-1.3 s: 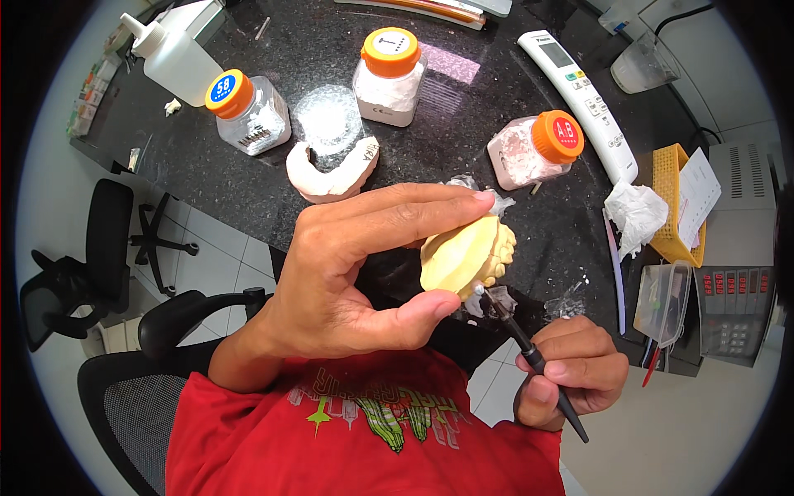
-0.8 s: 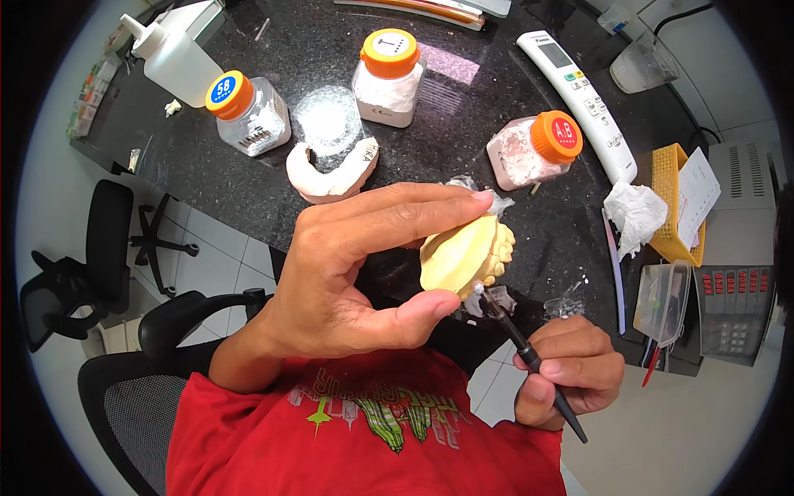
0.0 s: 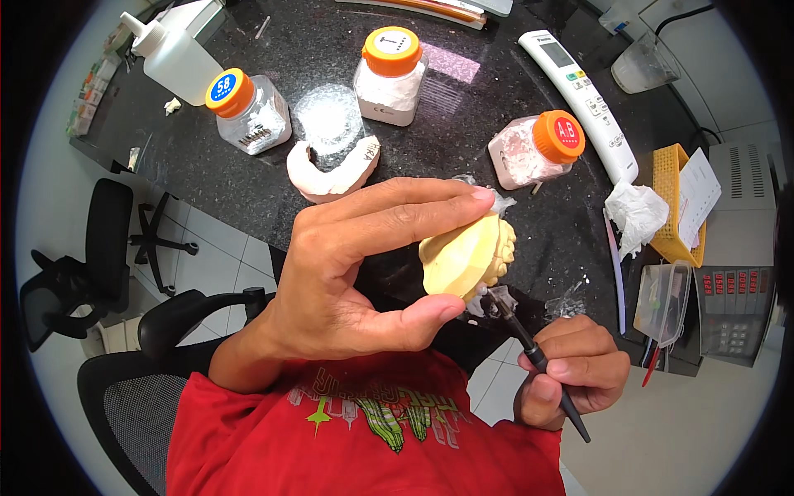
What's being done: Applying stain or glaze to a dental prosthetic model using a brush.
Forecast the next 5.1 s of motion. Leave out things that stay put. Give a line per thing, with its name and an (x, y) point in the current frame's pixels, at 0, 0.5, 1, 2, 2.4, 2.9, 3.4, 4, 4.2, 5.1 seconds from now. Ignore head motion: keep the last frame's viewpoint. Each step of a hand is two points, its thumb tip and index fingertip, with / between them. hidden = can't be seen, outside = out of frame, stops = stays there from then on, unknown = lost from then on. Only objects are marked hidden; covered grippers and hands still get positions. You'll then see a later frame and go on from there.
yellow dental model: (468, 255) (465, 258) (466, 258) (467, 249) (455, 251) (448, 255) (434, 213) (358, 176) (341, 165) (462, 231)
black-handled brush: (537, 360) (535, 360) (533, 362) (684, 343) hidden (685, 54) hidden (583, 347) (636, 354) (548, 363)
left hand: (458, 319)/(468, 198) (460, 322)/(472, 200) (461, 323)/(474, 200) (465, 318)/(478, 194) (440, 290)/(473, 200) (440, 309)/(466, 205) (401, 266)/(437, 158) (272, 263)/(366, 82) (250, 251)/(351, 70) (461, 266)/(490, 169)
right hand: (517, 372)/(555, 361) (515, 371)/(553, 361) (512, 373)/(550, 362) (666, 395)/(697, 332) unknown

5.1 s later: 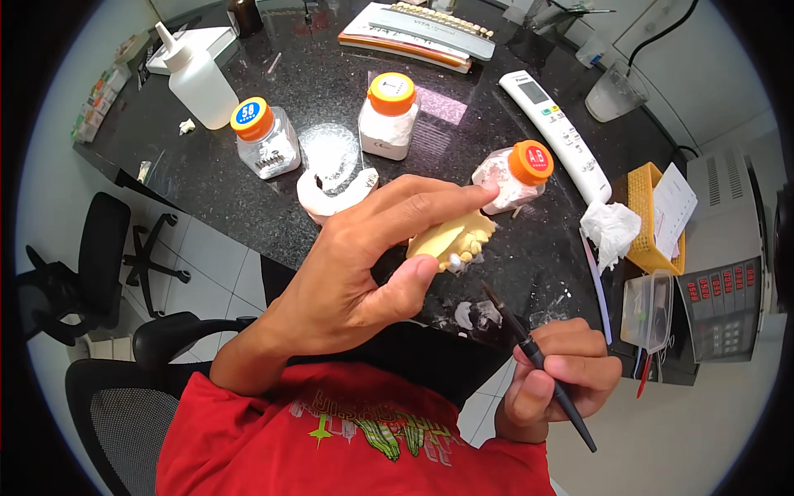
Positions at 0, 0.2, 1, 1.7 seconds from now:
left hand: (452, 265)/(474, 191) (453, 268)/(483, 198) stops
right hand: (521, 374)/(559, 358) (515, 365)/(554, 351) (508, 362)/(545, 351) (502, 360)/(538, 353)

